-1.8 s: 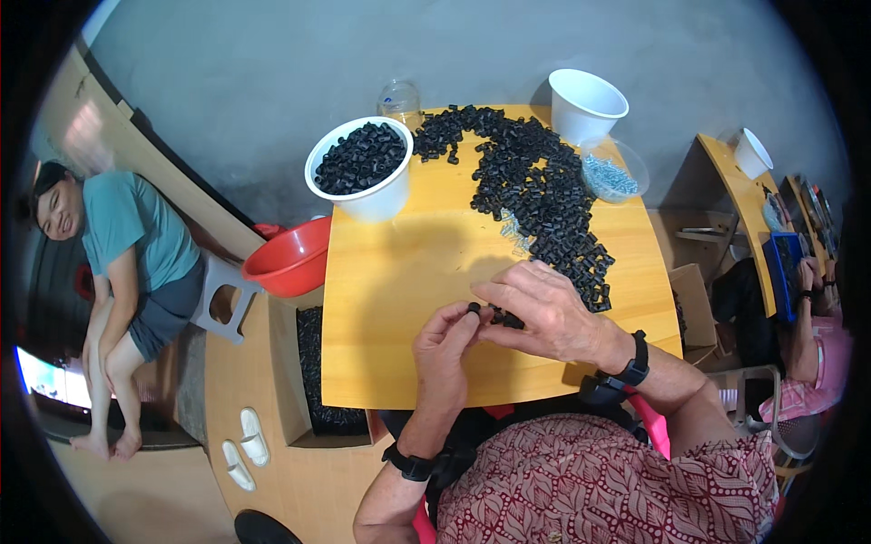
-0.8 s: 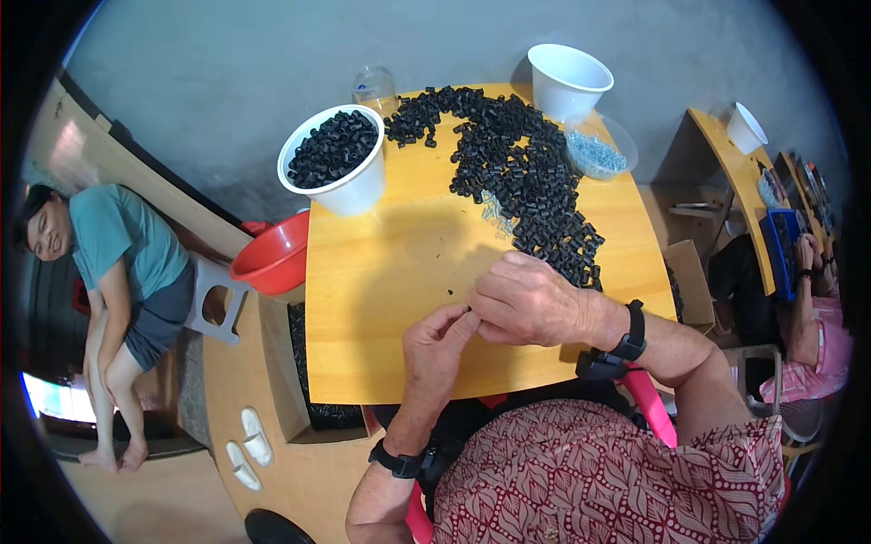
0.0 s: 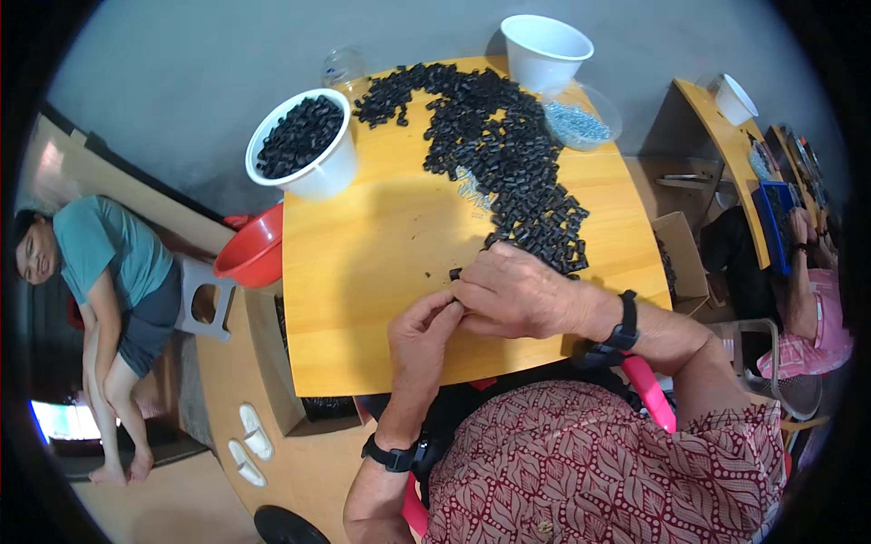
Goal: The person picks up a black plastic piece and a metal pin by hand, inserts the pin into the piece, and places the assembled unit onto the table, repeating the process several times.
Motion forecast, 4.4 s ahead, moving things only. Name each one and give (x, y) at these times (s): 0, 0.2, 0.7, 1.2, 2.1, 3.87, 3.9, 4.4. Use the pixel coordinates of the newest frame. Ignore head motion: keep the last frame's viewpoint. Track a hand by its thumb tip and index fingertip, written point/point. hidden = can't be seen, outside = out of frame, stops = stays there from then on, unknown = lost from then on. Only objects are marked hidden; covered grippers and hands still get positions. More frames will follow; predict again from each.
small black plastic piece: (456, 299) (457, 292) (461, 274) (457, 277) (461, 276) (466, 274) stops
left hand: (459, 307)/(460, 292) (458, 307)/(458, 294) (458, 280)/(462, 266) (463, 285)/(466, 274) (465, 286)/(467, 272) (471, 281)/(467, 262) stops
right hand: (472, 317)/(476, 303) (470, 315)/(479, 305) (471, 289)/(467, 263) (481, 295)/(479, 280) (476, 282)/(470, 270) (489, 275)/(478, 263) (484, 276)/(475, 266) (487, 277)/(485, 271)

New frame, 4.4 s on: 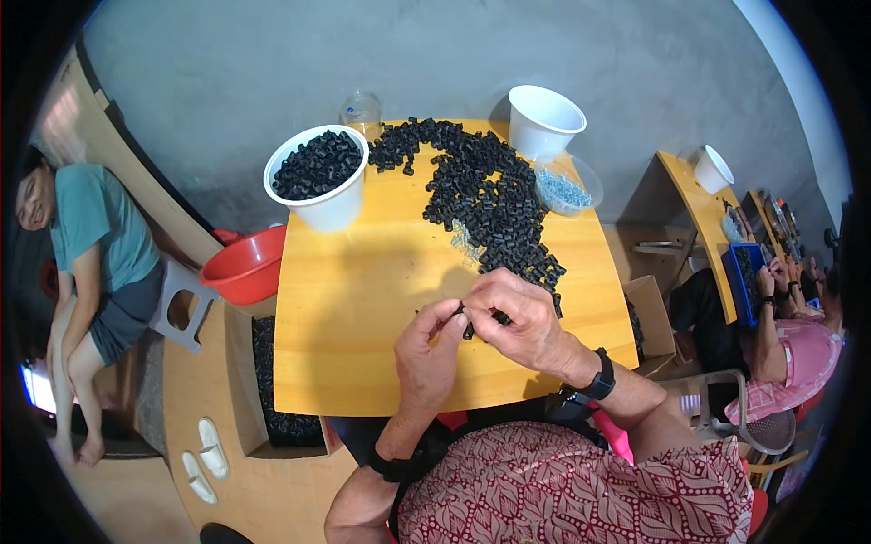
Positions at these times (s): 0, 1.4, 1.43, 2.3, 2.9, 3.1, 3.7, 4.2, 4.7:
small black plastic piece: (460, 309) (448, 306) (449, 306) (467, 311) (373, 303) (232, 345) hidden hidden hidden
small black plastic piece: hidden hidden hidden hidden (445, 313) (445, 313) (445, 313) (447, 310) (422, 312)
left hand: (459, 320)/(458, 303) (449, 316)/(452, 305) (446, 317)/(450, 305) (463, 319)/(467, 307) (364, 317)/(361, 297) (238, 353)/(227, 335) (429, 329)/(430, 314) (442, 314)/(442, 305) (413, 322)/(413, 309)
right hand: (475, 312)/(475, 306) (462, 332)/(460, 296) (460, 333)/(459, 296) (468, 318)/(483, 315) (462, 321)/(462, 295) (494, 283)/(492, 269) (513, 295)/(514, 287) (480, 358)/(476, 347) (465, 280)/(464, 267)

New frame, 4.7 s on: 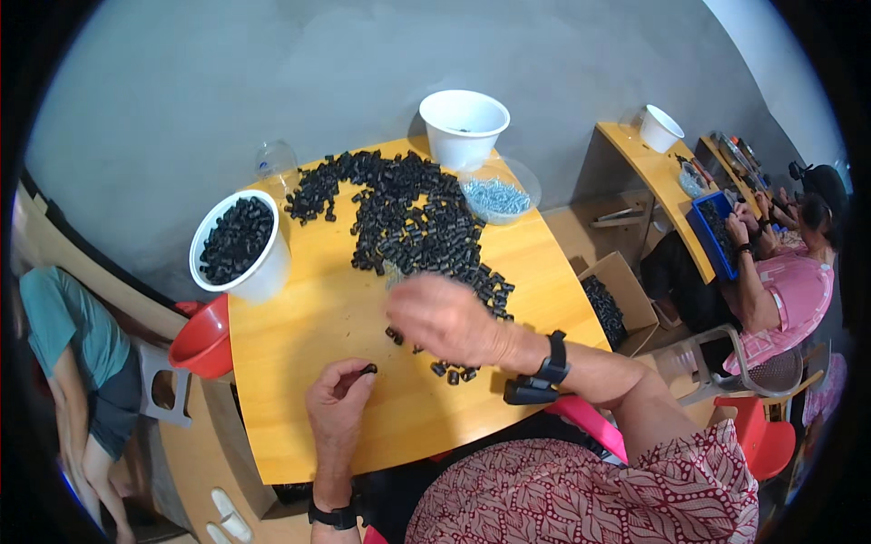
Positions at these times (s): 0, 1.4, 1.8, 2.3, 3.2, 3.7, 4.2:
small black plastic piece: (370, 369) (387, 383) (378, 375) (367, 366) (375, 367) (372, 361) (374, 371)
left hand: (367, 377)/(364, 364) (383, 388)/(379, 370) (381, 384)/(378, 371) (372, 371)/(370, 363) (379, 372)/(374, 362) (376, 366)/(373, 354) (382, 372)/(376, 357)
right hand: (403, 330)/(399, 318) (405, 391)/(394, 375) (398, 389)/(392, 378) (409, 282)/(409, 279) (401, 294)/(398, 288) (397, 320)/(397, 318) (389, 370)/(381, 363)

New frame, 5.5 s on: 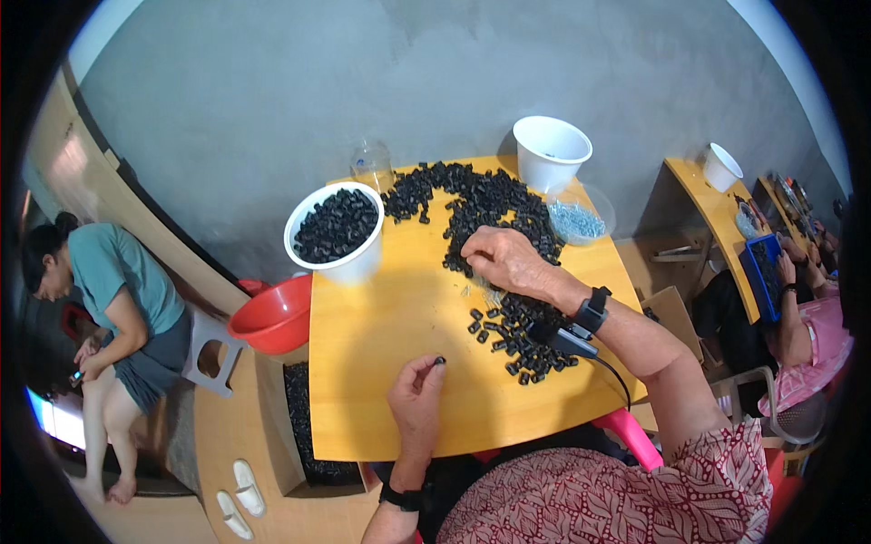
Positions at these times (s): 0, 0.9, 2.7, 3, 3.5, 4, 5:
small black plastic piece: (440, 360) (440, 364) (481, 348) (485, 350) (485, 350) (492, 340) (495, 350)
left hand: (439, 368)/(436, 359) (439, 370)/(435, 360) (480, 358)/(476, 341) (484, 360)/(482, 343) (481, 359)/(480, 344) (488, 348)/(487, 334) (493, 357)/(498, 348)
right hand: (469, 259)/(466, 258) (442, 281)/(435, 275) (497, 354)/(487, 339) (503, 356)/(494, 342) (501, 364)/(494, 342) (500, 358)/(503, 336) (504, 365)/(516, 353)

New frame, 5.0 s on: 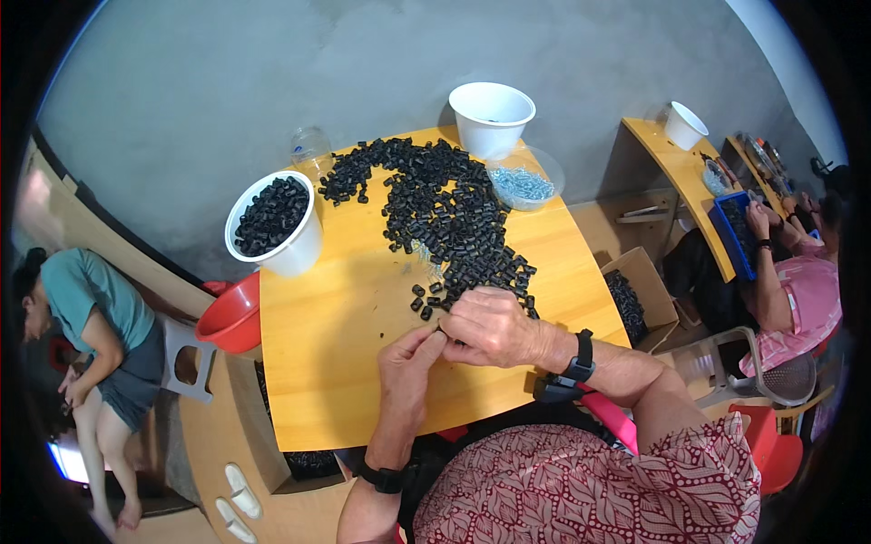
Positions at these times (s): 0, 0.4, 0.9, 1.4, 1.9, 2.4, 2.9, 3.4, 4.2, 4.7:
small black plastic piece: (440, 329) (442, 323) (254, 371) hidden hidden hidden hidden hidden hidden hidden
small black plastic piece: (418, 290) (418, 290) (418, 290) (418, 290) (418, 290) (418, 290) hidden hidden (407, 341) (401, 346)
left hand: (439, 336)/(445, 326) (437, 332)/(434, 313) (256, 381)/(246, 366) (251, 407)/(246, 396) (334, 371)/(338, 359) (362, 365)/(365, 353) (383, 358)/(387, 346) (389, 349)/(393, 337) (406, 351)/(402, 335) (405, 354)/(402, 341)
right hand: (450, 344)/(460, 331) (452, 333)/(463, 325) (485, 186)/(477, 166) (432, 242)/(430, 239) (401, 251)/(399, 247) (416, 250)/(419, 248) (426, 293)/(416, 286) (426, 297)/(425, 294) (412, 342)/(408, 337) (422, 355)/(409, 341)

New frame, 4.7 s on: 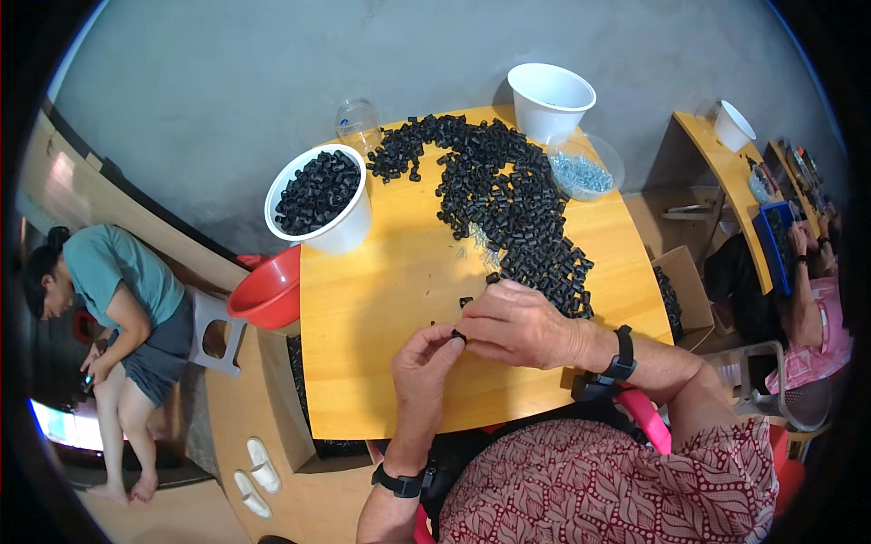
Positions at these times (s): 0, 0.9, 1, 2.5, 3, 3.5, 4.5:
small black plastic piece: (457, 335) (446, 330) (447, 330) (455, 349) (437, 352) (428, 351) (426, 350)
left hand: (458, 343)/(455, 329) (447, 338)/(443, 328) (447, 338)/(444, 328) (459, 352)/(458, 342) (440, 359)/(438, 348) (430, 356)/(427, 344) (428, 358)/(427, 348)
right hand: (477, 345)/(466, 330) (466, 259)/(465, 254) (466, 260)/(465, 255) (480, 363)/(462, 346) (493, 260)/(484, 252) (504, 277)/(505, 274) (490, 285)/(490, 229)

